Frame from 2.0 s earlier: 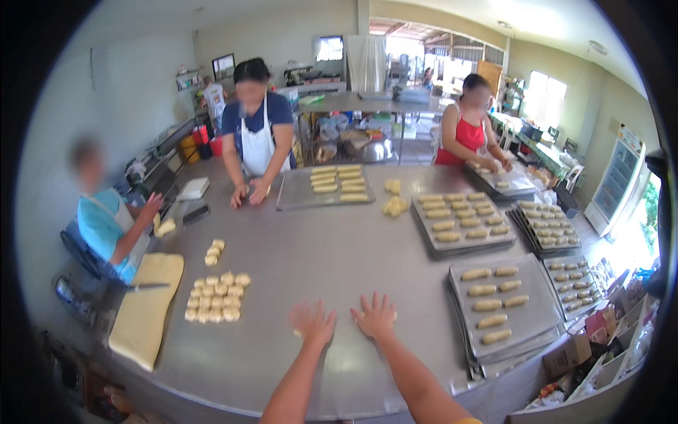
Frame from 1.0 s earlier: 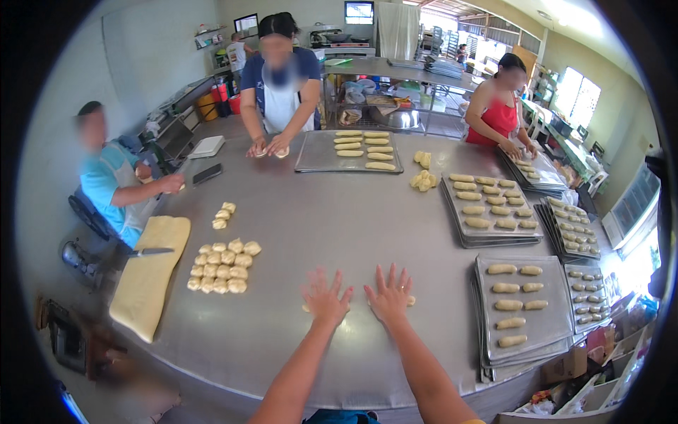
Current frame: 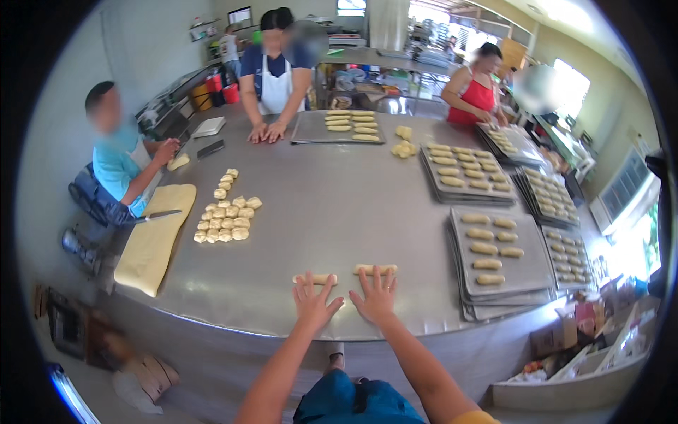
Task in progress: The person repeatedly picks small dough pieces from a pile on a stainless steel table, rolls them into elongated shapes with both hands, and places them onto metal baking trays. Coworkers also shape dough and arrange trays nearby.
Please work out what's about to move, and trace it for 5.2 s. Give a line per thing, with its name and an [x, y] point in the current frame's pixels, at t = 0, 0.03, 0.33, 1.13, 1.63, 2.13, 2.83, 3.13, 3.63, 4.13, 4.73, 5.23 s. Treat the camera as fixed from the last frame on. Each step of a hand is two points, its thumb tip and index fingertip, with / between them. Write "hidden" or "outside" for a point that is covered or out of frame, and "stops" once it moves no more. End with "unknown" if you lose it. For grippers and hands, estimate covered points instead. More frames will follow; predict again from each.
elongated dough piece: [315, 279] [315, 278] [315, 276] [314, 234] [311, 275] [310, 245] [310, 235] stops
elongated dough piece: [375, 269] [375, 267] [375, 268] [377, 237] [373, 269] [375, 248] [373, 270] [368, 271] [376, 237] [364, 264] [363, 265] [486, 257]
left hand: [342, 295]/[332, 273] [342, 299]/[331, 276] [344, 297]/[332, 275] [333, 210]/[323, 196] [341, 299]/[333, 277] [335, 234]/[322, 217] [354, 259]/[356, 243] [366, 303]/[365, 284] [375, 215]/[369, 200] [358, 285]/[362, 267] [347, 265]/[343, 254] [492, 263]/[490, 252]
right hand: [352, 289]/[363, 266] [352, 293]/[363, 269] [352, 290]/[361, 267] [359, 214]/[371, 201] [348, 293]/[357, 269] [348, 240]/[359, 224] [352, 286]/[359, 267] [367, 296]/[376, 277] unknown

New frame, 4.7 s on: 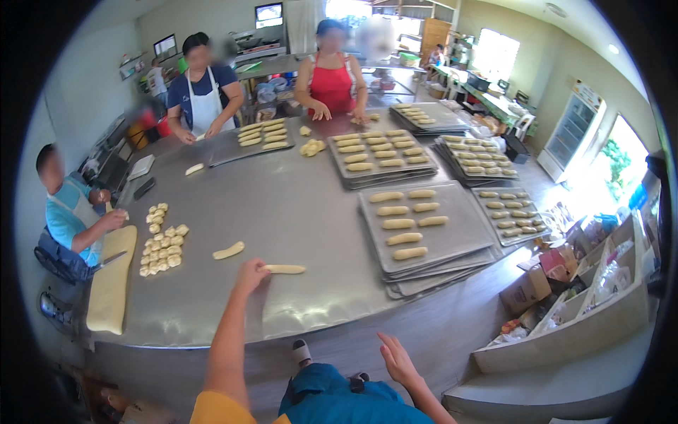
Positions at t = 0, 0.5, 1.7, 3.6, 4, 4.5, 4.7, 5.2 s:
elongated dough piece: [229, 251] [229, 251] [229, 251] [232, 249] [232, 238] [229, 258] [227, 269] [227, 269]
elongated dough piece: [284, 269] [385, 236] [434, 239] hidden hidden hidden hidden hidden
left hand: [269, 272]/[264, 263] [393, 240]/[389, 230] [422, 246]/[423, 237] [242, 392]/[238, 387] [214, 372]/[212, 368] [203, 369]/[204, 360] [204, 375]/[207, 367] [204, 375]/[207, 367]
right hand: [383, 346]/[381, 334] [437, 297]/[439, 282] [448, 243]/[445, 234] [226, 260]/[223, 247] [216, 224]/[222, 210] [221, 270]/[227, 254] [225, 297]/[229, 280] [223, 278]/[228, 260]

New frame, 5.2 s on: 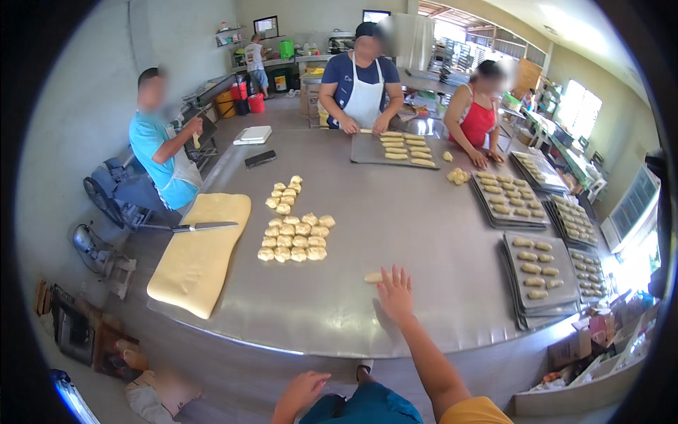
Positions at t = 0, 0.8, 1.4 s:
left hand: [324, 384]/[328, 376] [340, 387]/[345, 383] [389, 319]/[384, 300]
right hand: [377, 286]/[384, 268] [358, 279]/[371, 260] [392, 312]/[394, 296]

